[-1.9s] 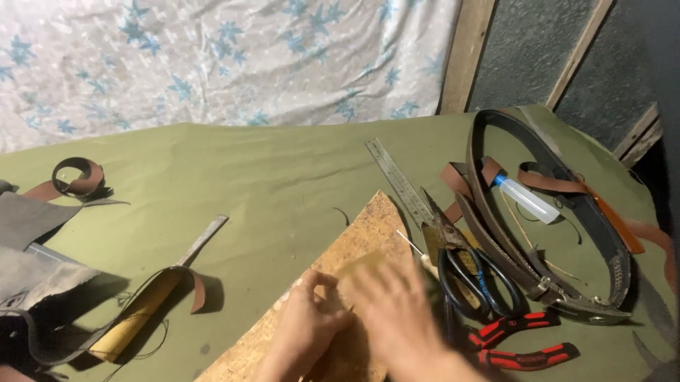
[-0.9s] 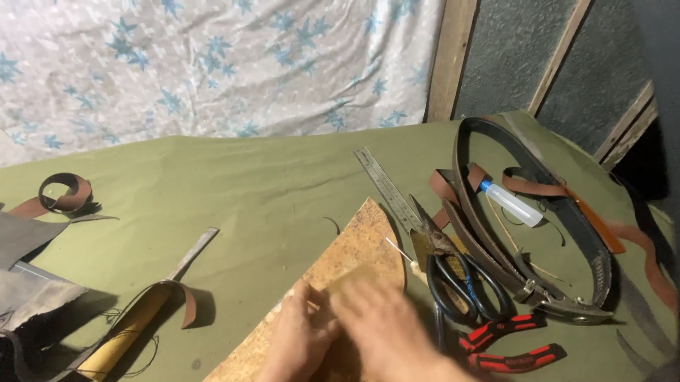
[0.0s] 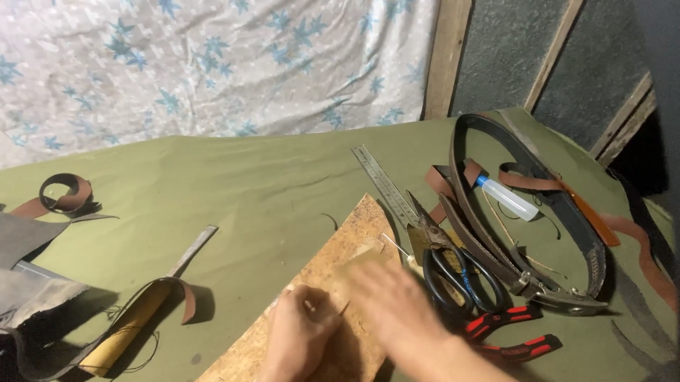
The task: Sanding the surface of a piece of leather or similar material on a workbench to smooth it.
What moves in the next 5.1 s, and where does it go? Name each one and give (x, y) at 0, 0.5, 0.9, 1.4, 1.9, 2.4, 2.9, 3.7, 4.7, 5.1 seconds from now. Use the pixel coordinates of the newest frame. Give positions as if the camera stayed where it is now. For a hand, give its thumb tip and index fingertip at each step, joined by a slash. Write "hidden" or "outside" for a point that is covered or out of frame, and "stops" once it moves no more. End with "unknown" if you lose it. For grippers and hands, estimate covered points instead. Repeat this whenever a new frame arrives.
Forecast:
small brown sandpaper piece: (359, 267) (353, 282) (357, 269) (352, 280) (352, 280) (366, 261) (353, 276) (353, 279) (374, 267) (375, 268)
speckled tan leather strip: (336, 298) (356, 264) (336, 299) (357, 262) (355, 264) (337, 292) (359, 258) (357, 261) (345, 281) (343, 285)
right hand: (389, 315)/(336, 285) (378, 323)/(336, 294) (390, 316)/(334, 284) (380, 324)/(328, 293) (380, 333)/(330, 298) (394, 311)/(341, 271) (382, 321)/(330, 291) (386, 321)/(331, 289) (373, 326)/(354, 281) (383, 326)/(352, 282)

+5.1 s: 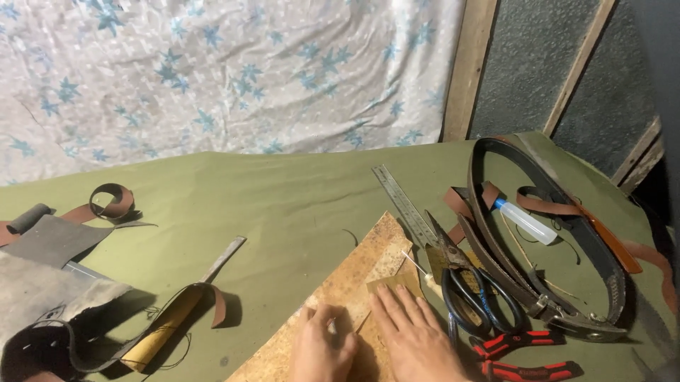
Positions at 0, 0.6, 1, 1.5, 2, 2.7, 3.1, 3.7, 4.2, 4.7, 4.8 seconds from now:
small brown sandpaper piece: (393, 284) (394, 284) (393, 283) (372, 299) (374, 300) (371, 299) (372, 299) (374, 301) (371, 298) stops
speckled tan leather strip: (361, 300) (362, 301) (361, 301) (370, 284) (373, 284) (379, 280) (376, 281) (377, 283) (376, 279) stops
right hand: (400, 343)/(371, 297) (386, 354)/(369, 298) (370, 364)/(370, 298) (376, 350)/(354, 313) (374, 358)/(359, 308) outside/(353, 307) (349, 374)/(352, 309) (365, 369)/(352, 308) (376, 353)/(352, 304) (381, 351)/(353, 301) (379, 344)/(352, 297)

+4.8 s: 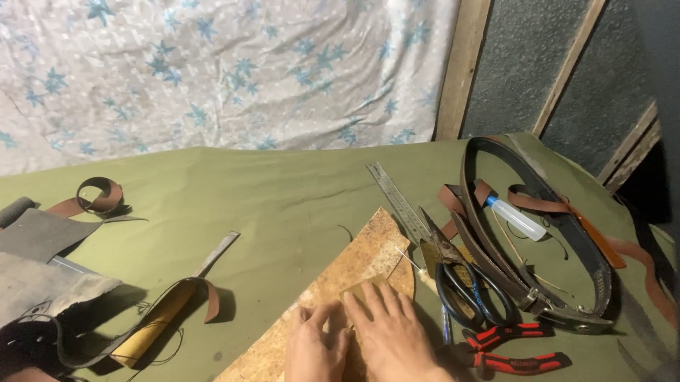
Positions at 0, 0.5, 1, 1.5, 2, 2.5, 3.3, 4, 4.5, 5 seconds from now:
small brown sandpaper piece: (367, 291) (377, 288) (370, 298) (389, 274) (369, 297) (387, 275) (368, 295) (368, 295) (377, 283) (370, 292)
speckled tan leather strip: (371, 273) (374, 273) (368, 279) (357, 295) (368, 277) (355, 296) (368, 274) (367, 275) (362, 278) (366, 272)
right hand: (373, 338)/(347, 292) (386, 343)/(354, 294) (372, 354)/(350, 308) (409, 327)/(357, 284) (373, 353)/(347, 310) (403, 327)/(358, 286) (372, 360)/(350, 301) (380, 352)/(349, 299) (397, 334)/(353, 294) (385, 335)/(353, 295)

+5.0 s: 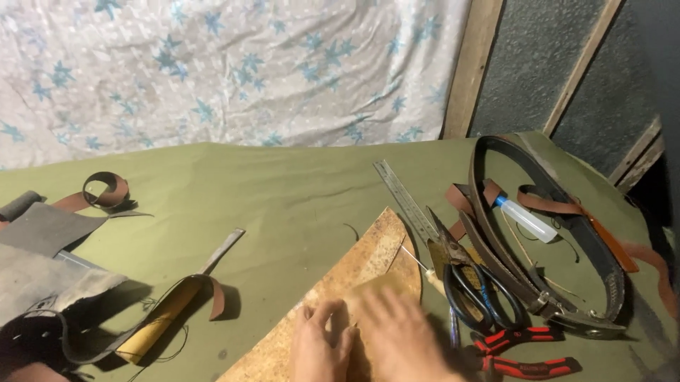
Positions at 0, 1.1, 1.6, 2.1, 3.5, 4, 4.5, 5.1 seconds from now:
small brown sandpaper piece: (376, 290) (386, 277) (369, 292) (378, 283) (393, 278) (376, 286) (376, 292) (376, 292)
speckled tan leather strip: (372, 270) (361, 287) (368, 274) (382, 263) (371, 278) (376, 271) (372, 277) (373, 277)
left hand: (349, 329)/(344, 305) (352, 329)/(342, 304) (339, 322)/(327, 315) (355, 325)/(351, 324) stops
right hand: (391, 334)/(358, 293) (409, 328)/(356, 293) (385, 344)/(348, 306) (385, 330)/(354, 294) (413, 320)/(369, 283) (402, 330)/(356, 296) (409, 335)/(353, 301) (406, 340)/(354, 303)

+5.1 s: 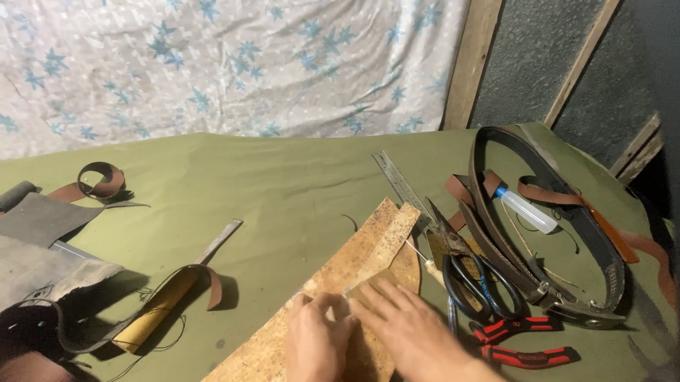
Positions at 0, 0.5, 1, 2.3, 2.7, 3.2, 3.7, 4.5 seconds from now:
small brown sandpaper piece: (374, 283) (383, 275) (378, 274) (382, 272) (386, 268) (380, 281) (370, 281) (390, 267)
speckled tan leather strip: (371, 268) (372, 264) (372, 260) (378, 254) (381, 254) (374, 263) (375, 261) (394, 249)
right hand: (404, 330)/(352, 294) (410, 318)/(362, 280) (411, 320)/(352, 288) (416, 317)/(354, 279) (403, 315)/(356, 280) (413, 324)/(360, 288) (402, 321)/(350, 289) (412, 316)/(361, 277)

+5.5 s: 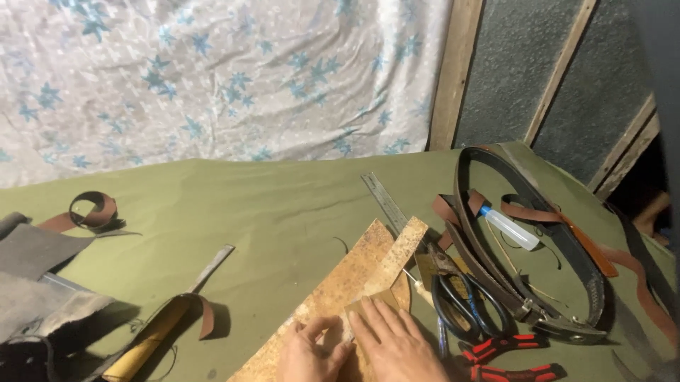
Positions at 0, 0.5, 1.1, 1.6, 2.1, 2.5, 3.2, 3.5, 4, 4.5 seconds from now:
small brown sandpaper piece: (371, 302) (374, 299) (382, 293) (363, 302) (366, 299) (364, 307) (360, 306) (363, 301) (383, 296) (385, 291)
right hand: (349, 377)/(351, 311) (385, 355)/(351, 306) (395, 339)/(358, 297) (378, 346)/(343, 311) (385, 349)/(345, 305) (369, 369)/(339, 314) (375, 356)/(337, 313) (387, 354)/(341, 315) (399, 345)/(357, 307) (401, 338)/(362, 295)

